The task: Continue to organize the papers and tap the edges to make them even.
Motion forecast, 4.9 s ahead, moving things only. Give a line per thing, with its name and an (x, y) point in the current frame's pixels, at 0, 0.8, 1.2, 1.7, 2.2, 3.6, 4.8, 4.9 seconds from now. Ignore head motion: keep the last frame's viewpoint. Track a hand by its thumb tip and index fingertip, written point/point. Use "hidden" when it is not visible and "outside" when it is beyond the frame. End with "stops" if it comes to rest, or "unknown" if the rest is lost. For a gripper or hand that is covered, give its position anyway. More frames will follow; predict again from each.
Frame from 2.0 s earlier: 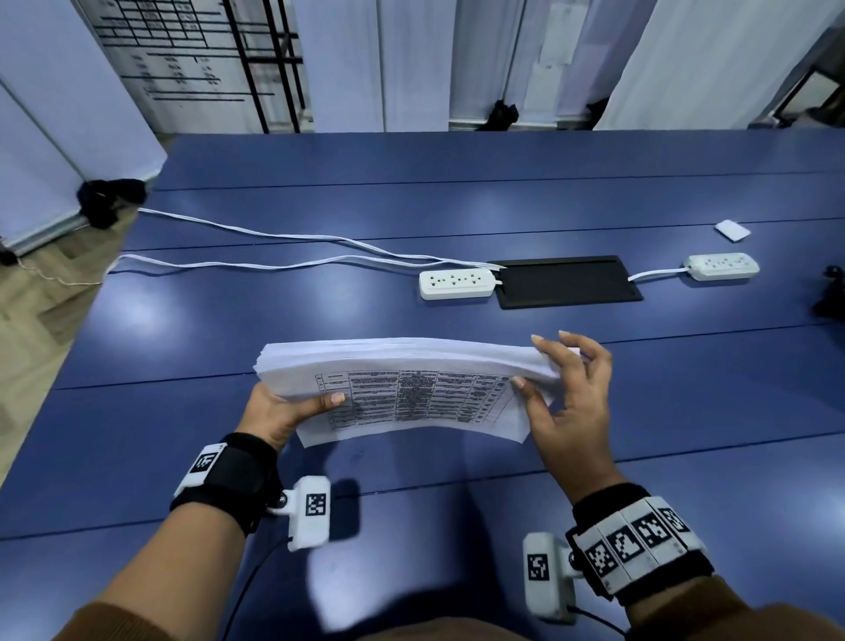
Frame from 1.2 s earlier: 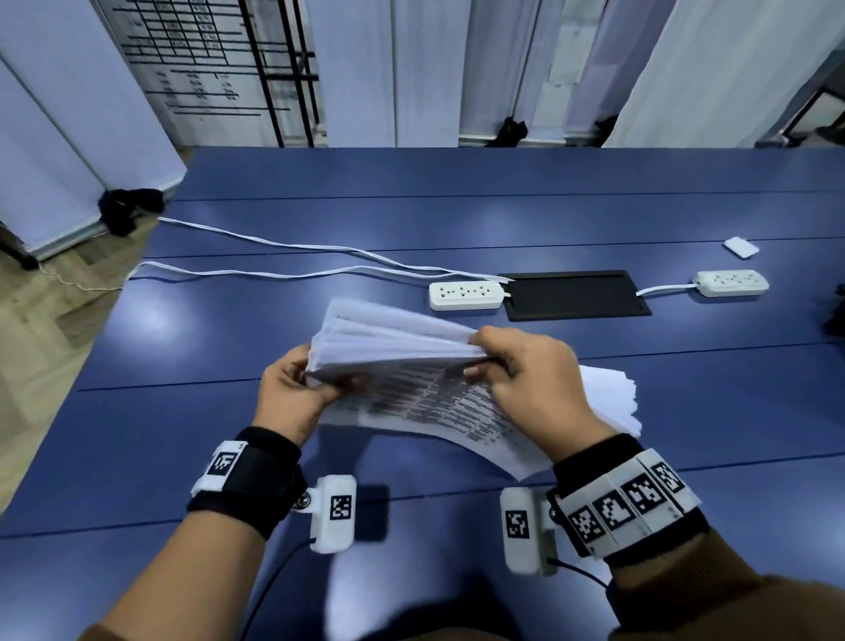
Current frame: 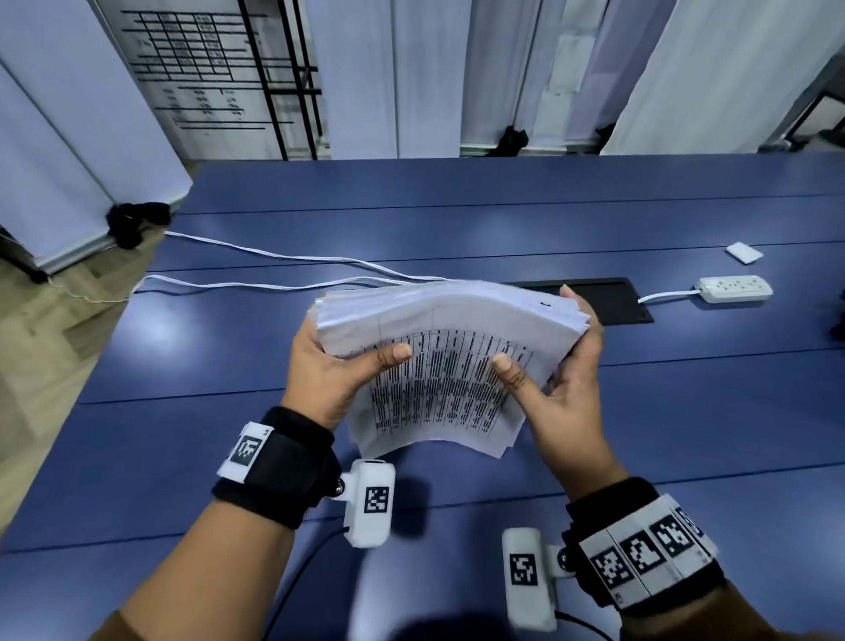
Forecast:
stack of printed white papers: (446, 363) (448, 365) (428, 364) (452, 375) (436, 401) (436, 376) (436, 398) (437, 394)
left hand: (411, 356)/(375, 306) (410, 359)/(395, 319) (416, 384)/(403, 338) (343, 402)/(328, 368) (355, 407)/(343, 369) (342, 390)/(335, 353) (354, 413)/(351, 382) (356, 406)/(355, 375)
right hand: (497, 358)/(560, 294) (504, 342)/(540, 274) (402, 348)/(384, 299) (536, 329)/(542, 299) (537, 407)/(540, 377) (528, 400)/(531, 369) (519, 417)/(519, 383) (524, 412)/(523, 378)

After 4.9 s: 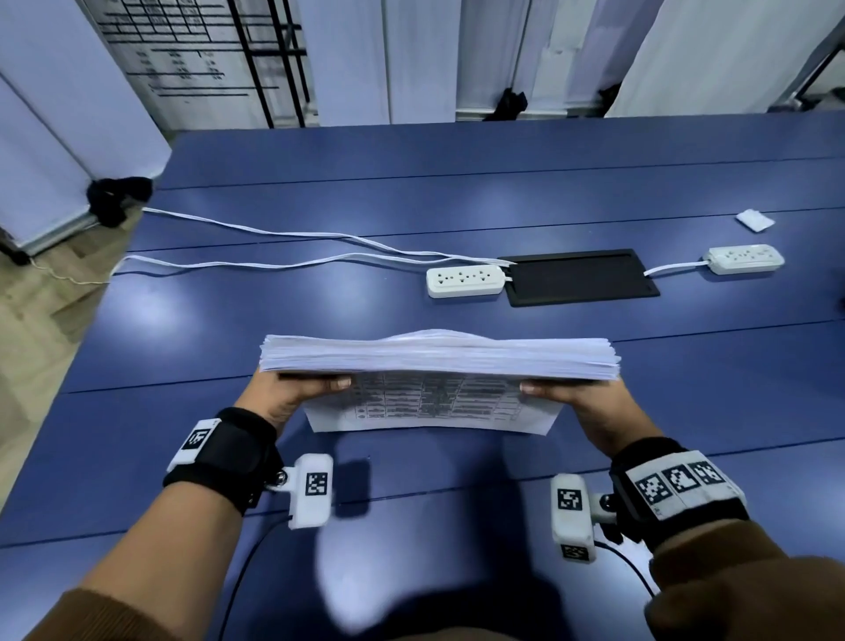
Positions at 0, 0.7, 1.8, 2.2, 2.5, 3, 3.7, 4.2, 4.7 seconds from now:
stack of printed white papers: (436, 379) (443, 343) (429, 394) (431, 351) (438, 322) (439, 340) (426, 353) (421, 399) (425, 403)
left hand: (349, 395)/(347, 360) (359, 341)/(347, 322) (337, 409)/(334, 370) (347, 373)/(338, 348) (365, 373)/(353, 347) (363, 405)/(364, 391) (353, 397)/(345, 377) (323, 410)/(322, 373) (325, 425)/(333, 384)
right hand: (528, 397)/(527, 360) (525, 357)/(533, 339) (530, 417)/(529, 383) (510, 387)/(520, 356) (495, 384)/(502, 356) (497, 406)/(499, 411) (502, 409)/(507, 390) (516, 423)/(527, 397) (520, 433)/(520, 402)

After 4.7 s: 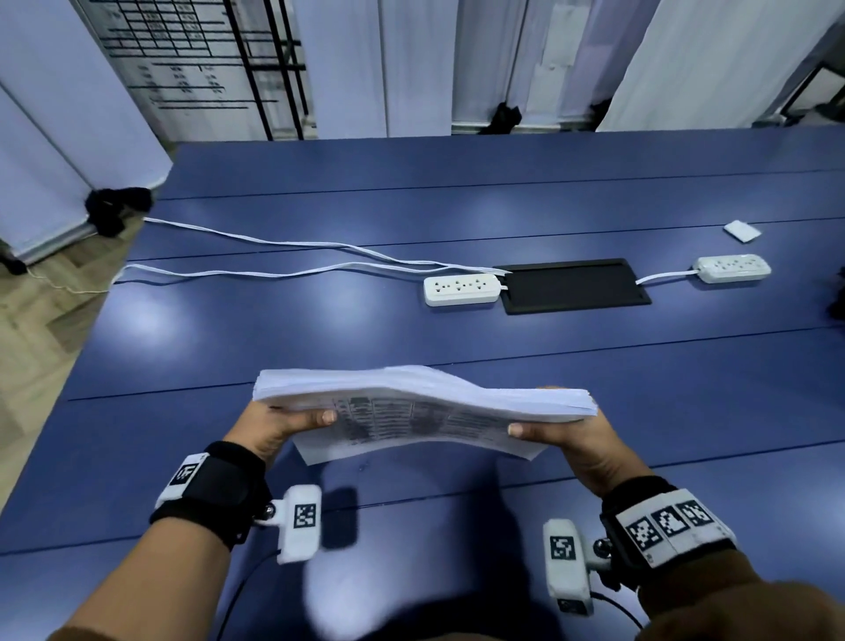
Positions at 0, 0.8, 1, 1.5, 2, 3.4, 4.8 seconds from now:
stack of printed white papers: (422, 407) (417, 411) (416, 404) (420, 311) (426, 332) (421, 321) (441, 365)
left hand: (325, 428)/(332, 389) (354, 419)/(346, 392) (333, 422)/(318, 383) (364, 339)/(350, 311) (381, 337)/(363, 295) (380, 312)/(365, 275) (404, 366)/(393, 320)
right hand: (516, 436)/(516, 406) (413, 389)/(407, 362) (401, 372)/(400, 365) (496, 327)/(515, 283) (503, 319)/(503, 286) (461, 316)/(461, 290) (480, 364)/(480, 323)

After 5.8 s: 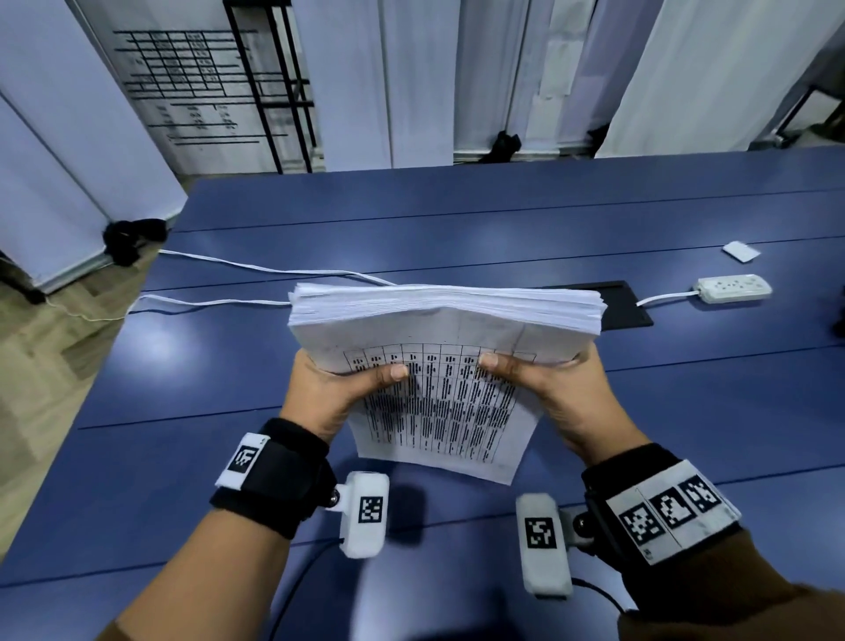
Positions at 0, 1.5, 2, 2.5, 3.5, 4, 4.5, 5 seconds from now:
stack of printed white papers: (444, 373) (445, 395) (443, 369) (431, 405) (431, 406) (430, 411) (424, 416) (421, 417)
left hand: (408, 379)/(385, 338) (413, 387)/(401, 351) (334, 416)/(323, 391) (353, 423)/(336, 380) (352, 435)/(348, 393) (351, 441)/(347, 403) (345, 443)/(341, 404) (340, 444)/(341, 408)
right hand: (487, 366)/(493, 329) (428, 348)/(449, 320) (547, 350)/(553, 325) (533, 388)/(576, 332) (513, 430)/(539, 372) (518, 439)/(542, 375) (520, 430)/(552, 378) (522, 440)/(558, 376)

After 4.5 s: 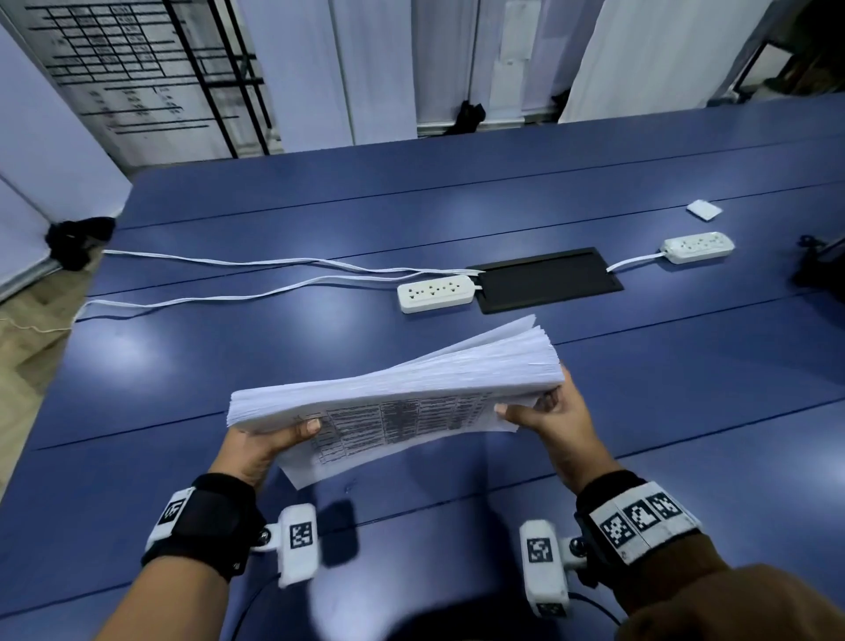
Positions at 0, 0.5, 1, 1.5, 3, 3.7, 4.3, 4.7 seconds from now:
stack of printed white papers: (399, 403) (395, 405) (393, 406) (393, 402) (391, 403) (396, 398) (400, 406) (375, 359)
left hand: (316, 440)/(312, 399) (309, 443)/(311, 403) (308, 432)/(304, 402) (304, 431)/(302, 401) (301, 435)/(296, 396) (298, 435)/(300, 395) (307, 439)/(304, 406) (300, 368)/(292, 349)
right hand: (498, 408)/(527, 352) (500, 418)/(532, 349) (518, 411)/(535, 340) (503, 427)/(513, 341) (479, 410)/(478, 336) (337, 433)/(297, 357) (348, 399)/(327, 390) (430, 329)/(435, 298)

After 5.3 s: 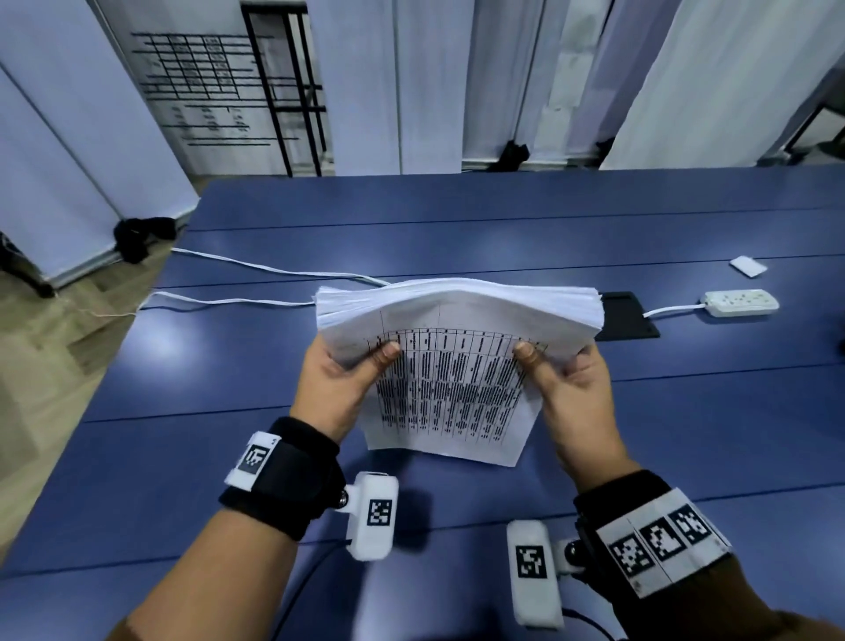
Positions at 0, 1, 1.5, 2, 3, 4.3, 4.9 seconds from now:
stack of printed white papers: (456, 363) (453, 377) (450, 379) (454, 375) (462, 382) (405, 358) (456, 354)
left hand: (394, 357)/(382, 326) (413, 366)/(406, 342) (416, 368)/(409, 345) (422, 374)/(406, 344) (431, 380)/(411, 334) (369, 353)/(358, 338) (341, 378)/(328, 346)
right hand: (518, 348)/(533, 317) (516, 345)/(564, 248) (476, 361)/(522, 239) (421, 378)/(356, 255) (495, 381)/(509, 337) (505, 440)/(511, 427) (539, 409)/(546, 381)

